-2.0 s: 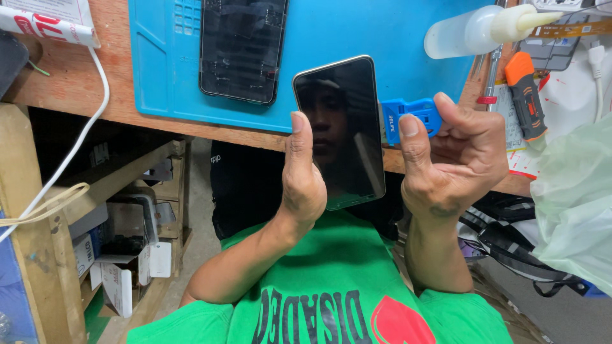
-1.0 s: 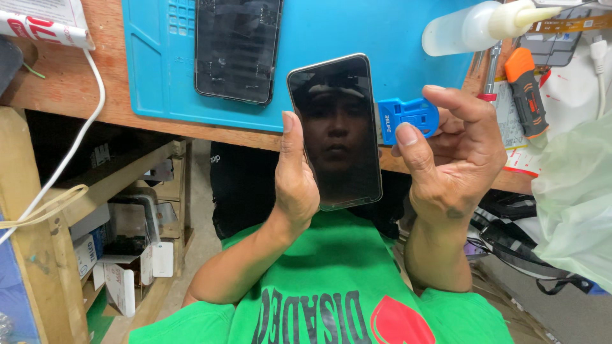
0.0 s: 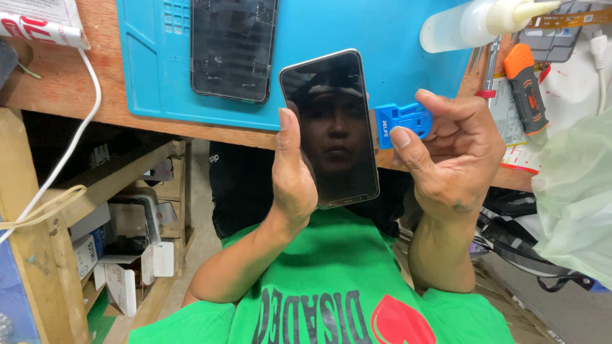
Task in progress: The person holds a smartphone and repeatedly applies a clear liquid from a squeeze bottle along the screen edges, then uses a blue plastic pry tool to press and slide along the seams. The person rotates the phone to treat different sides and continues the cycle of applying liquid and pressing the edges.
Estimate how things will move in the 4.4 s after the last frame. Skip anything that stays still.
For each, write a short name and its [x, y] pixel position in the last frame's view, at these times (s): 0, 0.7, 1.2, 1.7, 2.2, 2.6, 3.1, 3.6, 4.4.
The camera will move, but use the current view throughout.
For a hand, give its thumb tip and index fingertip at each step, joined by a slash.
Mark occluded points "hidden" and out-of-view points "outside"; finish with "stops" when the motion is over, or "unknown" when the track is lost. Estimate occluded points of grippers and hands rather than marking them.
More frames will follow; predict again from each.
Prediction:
blue plastic pry tool: [403, 124] [404, 125] [406, 127] [404, 129] [405, 134] [403, 143] [405, 144] [405, 141] [404, 139]
left hand: [284, 112]/[330, 88] [285, 108]/[344, 90] [294, 111]/[341, 95] [293, 108]/[344, 91] [292, 111]/[342, 92] [287, 111]/[343, 91] [294, 106]/[350, 91] [297, 105]/[350, 93] [303, 110]/[356, 101]
right hand: [398, 132]/[424, 109] [398, 133]/[422, 110] [396, 138]/[429, 117] [399, 138]/[422, 115] [400, 143]/[425, 118] [394, 154]/[425, 127] [396, 161]/[434, 122] [397, 154]/[427, 124] [396, 146]/[431, 118]

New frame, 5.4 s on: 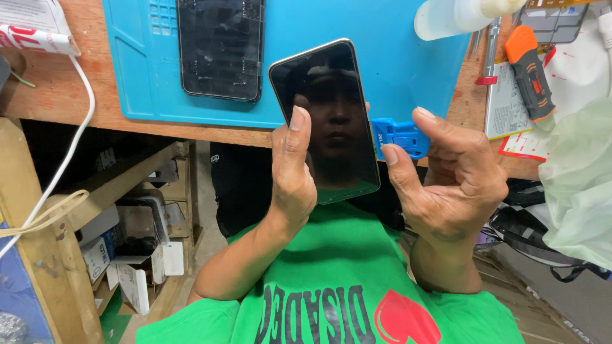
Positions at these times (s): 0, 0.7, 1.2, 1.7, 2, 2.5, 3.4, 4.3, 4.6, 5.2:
gold-framed smartphone with black screen: [327, 122] [327, 125] [323, 131] [320, 137] [320, 137] [322, 127] [323, 124] [321, 126] [322, 126] [335, 138]
blue plastic pry tool: [399, 139] [401, 141] [394, 158] [389, 168] [389, 169] [400, 154] [405, 155] [404, 158] [403, 161] [414, 154]
left hand: [296, 109]/[351, 104] [292, 114]/[342, 100] [288, 122]/[315, 83] [287, 123]/[329, 103] [284, 125]/[327, 104] [293, 129]/[305, 82] [308, 130]/[320, 102] [305, 124]/[326, 106] [302, 129]/[322, 97] [328, 145]/[343, 126]
right hand: [388, 148]/[423, 123] [395, 152]/[419, 120] [385, 178]/[418, 138] [379, 190]/[410, 146] [378, 189]/[410, 146] [385, 163]/[431, 127] [393, 160]/[424, 133] [397, 170]/[418, 138] [396, 171]/[412, 140] [402, 156]/[441, 134]

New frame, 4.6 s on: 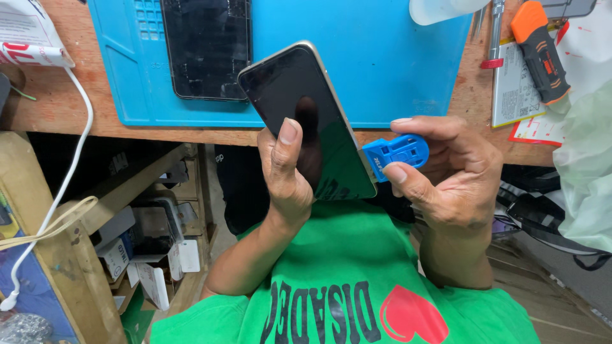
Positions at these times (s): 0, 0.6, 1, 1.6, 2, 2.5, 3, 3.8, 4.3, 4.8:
gold-framed smartphone with black screen: [311, 123] [326, 135] [324, 133] [326, 133] [328, 135] [328, 133] [327, 135] [335, 146] stops
blue plastic pry tool: [396, 156] [405, 148] [402, 151] [396, 146] [397, 142] [396, 137] [396, 135] [401, 159] [398, 170] [394, 166]
left hand: [289, 128]/[311, 94] [318, 143]/[335, 122] [315, 140]/[332, 120] [327, 143]/[340, 127] [332, 141]/[344, 135] [340, 141]/[346, 132] [337, 144]/[342, 135] [325, 160]/[349, 122] [325, 159]/[354, 141] [318, 153]/[351, 135]
right hand: [389, 167]/[405, 133] [393, 151]/[432, 126] [391, 155]/[428, 126] [383, 146]/[423, 124] [383, 143]/[423, 122] [381, 141]/[422, 119] [383, 138]/[424, 114] [394, 186]/[414, 129] [391, 216]/[403, 139] [387, 214]/[402, 136]

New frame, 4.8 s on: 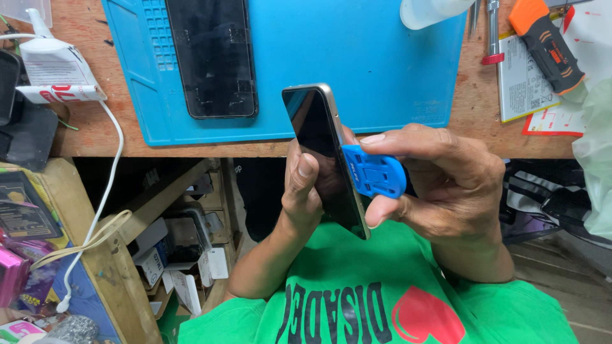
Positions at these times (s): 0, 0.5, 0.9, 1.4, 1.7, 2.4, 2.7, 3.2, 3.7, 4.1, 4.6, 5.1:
gold-framed smartphone with black screen: [329, 159] [327, 154] [329, 153] [329, 157] [330, 154] [327, 146] [326, 146] [324, 147] [321, 149] [320, 148] [309, 144] [307, 146]
blue plastic pry tool: [374, 173] [372, 162] [377, 163] [375, 170] [375, 164] [389, 139] [388, 138] [383, 139] [375, 146] [378, 148] [369, 140] [369, 139]
left hand: [305, 164]/[345, 143] [299, 154]/[344, 129] [302, 152]/[343, 125] [306, 154]/[353, 128] [305, 153]/[345, 129] [331, 149]/[346, 130] [329, 150]/[342, 122] [322, 148]/[329, 110] [323, 146]/[330, 115] [327, 162]/[318, 105] [329, 151]/[324, 118] [305, 149]/[313, 122]
right hand: [369, 219]/[380, 143] [369, 213]/[380, 134] [371, 211]/[384, 135] [365, 214]/[376, 142] [368, 208]/[380, 136] [380, 168]/[400, 111] [377, 162]/[400, 103] [370, 163]/[388, 111] [368, 176]/[378, 120] [371, 183]/[382, 124] [351, 150]/[369, 112] [352, 152]/[379, 110]

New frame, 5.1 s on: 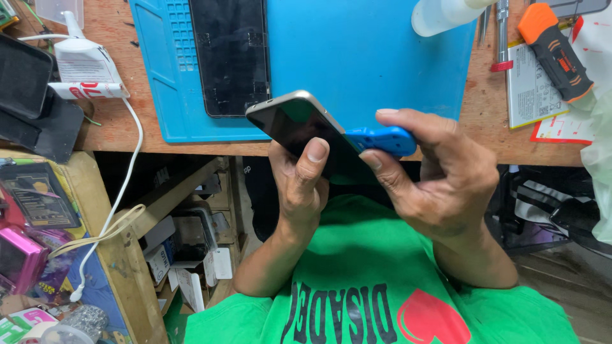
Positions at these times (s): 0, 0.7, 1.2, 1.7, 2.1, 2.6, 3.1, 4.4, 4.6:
gold-framed smartphone with black screen: [320, 145] [315, 148] [317, 151] [323, 142] [328, 147] [339, 168] [347, 187] [352, 189] [352, 188]
blue plastic pry tool: [381, 140] [368, 143] [377, 139] [389, 135] [395, 134] [426, 155] [374, 181] [382, 180] [383, 180]
left hand: [318, 148]/[326, 123] [324, 161]/[310, 115] [323, 157]/[311, 118] [333, 138]/[338, 129] [338, 144]/[348, 129] [345, 176]/[370, 154] [302, 182]/[381, 170] [397, 248]/[383, 148] [397, 248]/[381, 148]
right hand: [364, 153]/[392, 112] [357, 135]/[375, 128] [360, 140]/[382, 121] [374, 138]/[395, 115] [380, 137]/[399, 124] [396, 145]/[425, 137] [366, 172]/[375, 158] [376, 165]/[380, 164] [377, 164]/[381, 163]

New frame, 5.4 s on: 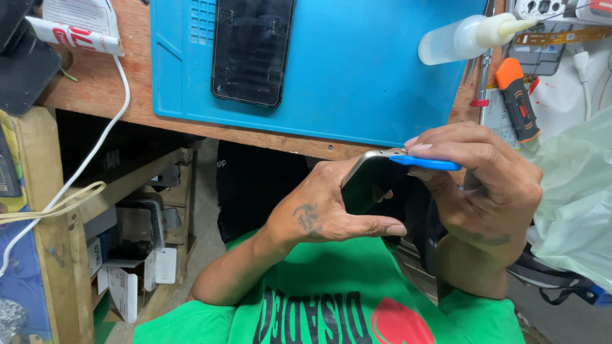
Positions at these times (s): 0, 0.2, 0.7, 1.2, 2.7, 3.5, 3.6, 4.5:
gold-framed smartphone with black screen: [370, 183] [369, 183] [371, 191] [372, 193] [356, 181] [350, 175] stops
blue plastic pry tool: [425, 162] [426, 160] [433, 164] [434, 164] [394, 123] [377, 105] stops
translucent squeeze bottle with needle tip: [465, 39] [465, 39] [465, 39] [465, 39] [465, 39] [480, 53] [468, 90] [451, 157]
left hand: [397, 235]/[399, 166] [398, 233]/[401, 161] [398, 243]/[405, 166] [398, 243]/[411, 168] [332, 158]/[381, 168] [309, 143]/[372, 145] [304, 142]/[370, 138] [307, 148]/[375, 151]
right hand: [403, 159]/[424, 147] [408, 160]/[428, 145] [419, 172]/[438, 143] [420, 175]/[436, 152] [501, 108]/[532, 81] [440, 80]/[484, 43] [436, 108]/[473, 73] [444, 173]/[443, 121]

